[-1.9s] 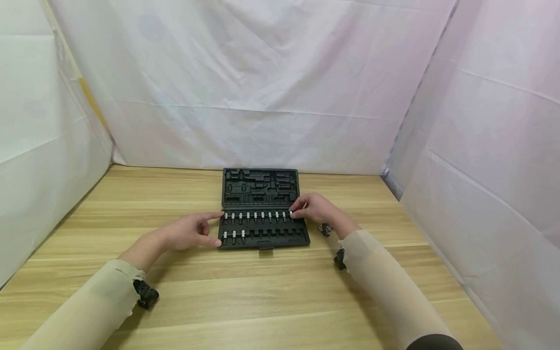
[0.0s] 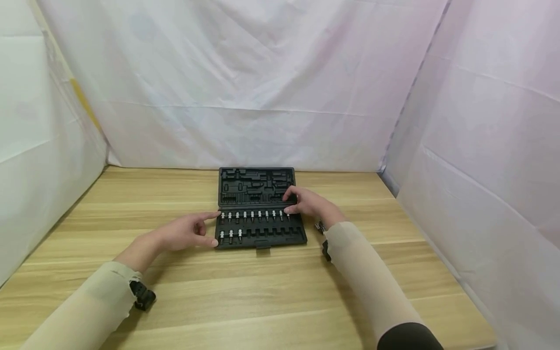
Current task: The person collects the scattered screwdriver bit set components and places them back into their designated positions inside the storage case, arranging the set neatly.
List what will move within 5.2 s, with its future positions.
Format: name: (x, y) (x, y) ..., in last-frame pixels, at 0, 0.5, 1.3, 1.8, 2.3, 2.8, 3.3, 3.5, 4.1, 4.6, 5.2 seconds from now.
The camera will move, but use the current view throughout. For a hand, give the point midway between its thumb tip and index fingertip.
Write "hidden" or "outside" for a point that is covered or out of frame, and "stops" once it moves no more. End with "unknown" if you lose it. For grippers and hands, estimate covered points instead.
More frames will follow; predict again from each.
silver screwdriver bit socket: hidden hidden hidden hidden (339, 217) (339, 217) (340, 217) (341, 219) (337, 207) (320, 205) (297, 205)
right hand: (284, 206) (284, 206) (284, 207) (287, 202) (324, 202) (339, 217) (344, 220) (344, 222) (339, 207) (321, 204) (297, 206)

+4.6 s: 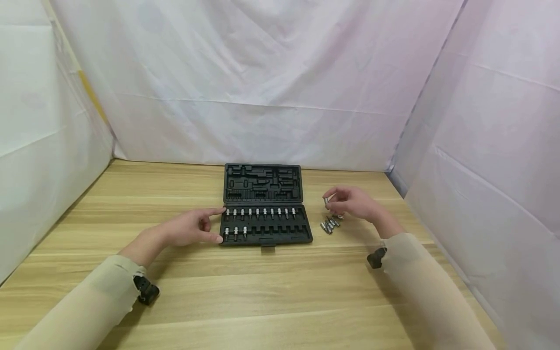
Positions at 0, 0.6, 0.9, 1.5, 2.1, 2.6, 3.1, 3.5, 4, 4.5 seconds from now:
silver screwdriver bit socket: (326, 204) (303, 203) (301, 209) stops
right hand: (327, 203) (303, 204) (300, 209) (299, 208) (298, 209) (298, 209) (302, 206) (318, 204) (339, 206) (344, 212)

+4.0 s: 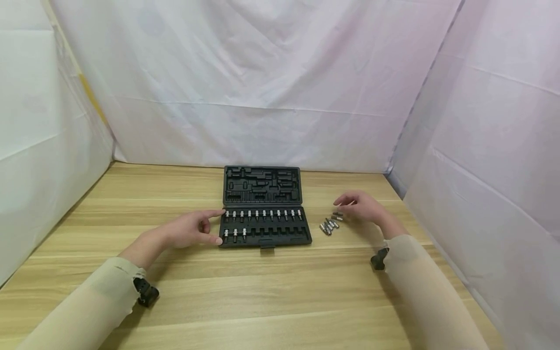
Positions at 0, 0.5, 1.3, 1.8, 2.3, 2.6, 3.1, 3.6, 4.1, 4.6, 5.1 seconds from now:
silver screwdriver bit socket: (339, 213) (339, 214) (333, 203) (313, 202) (294, 204) (281, 207) (263, 215) (259, 224) (258, 224) (253, 230) (254, 232)
right hand: (338, 208) (344, 213) (336, 202) (316, 201) (294, 203) (282, 206) (263, 217) (257, 226) (256, 226) (253, 231) (253, 231)

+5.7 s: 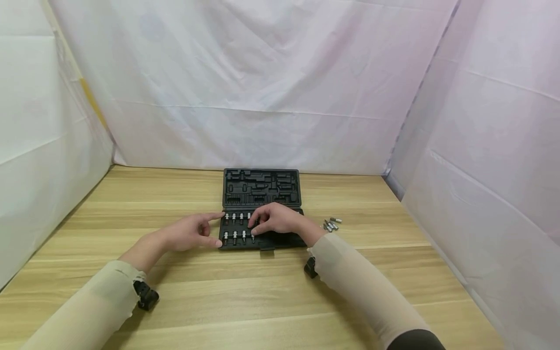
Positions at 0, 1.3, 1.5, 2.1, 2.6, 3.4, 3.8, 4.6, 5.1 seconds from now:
silver screwdriver bit socket: (336, 220) (336, 220) (336, 220) (336, 220) (336, 220) (336, 220) (336, 221) (336, 211) (322, 207)
right hand: (250, 230) (248, 230) (248, 231) (260, 224) (302, 212) (340, 217) (339, 220) (340, 213) (325, 206)

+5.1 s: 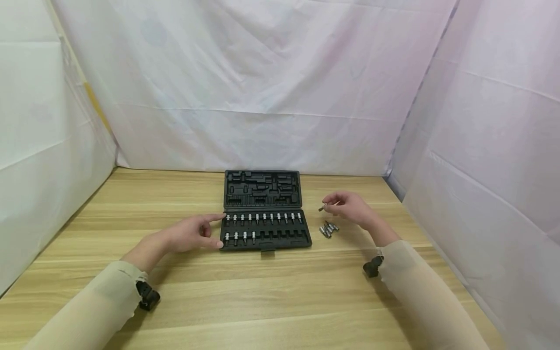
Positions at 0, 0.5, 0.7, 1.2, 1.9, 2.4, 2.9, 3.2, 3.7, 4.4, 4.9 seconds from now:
silver screwdriver bit socket: (323, 207) (304, 208) (298, 209) (279, 217) (261, 231) (262, 231) (262, 235) stops
right hand: (326, 206) (306, 208) (298, 209) (278, 217) (261, 230) stops

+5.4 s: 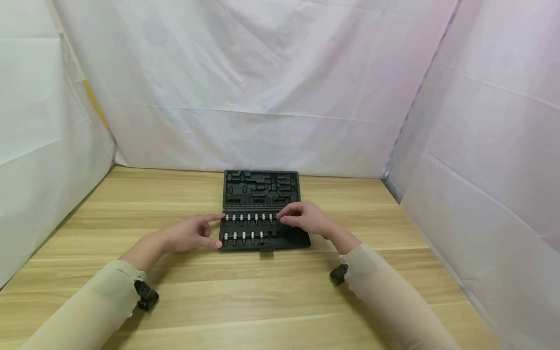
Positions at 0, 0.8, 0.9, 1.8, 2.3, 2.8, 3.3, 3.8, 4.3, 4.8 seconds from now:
silver screwdriver bit socket: (333, 227) (333, 227) (333, 227) (336, 229) (334, 214) (314, 210) (300, 211) (288, 214) (276, 224) (270, 232)
right hand: (280, 220) (330, 222) (332, 224) (335, 230) (335, 215) (314, 210) (298, 212) (288, 213) (275, 223) (268, 230)

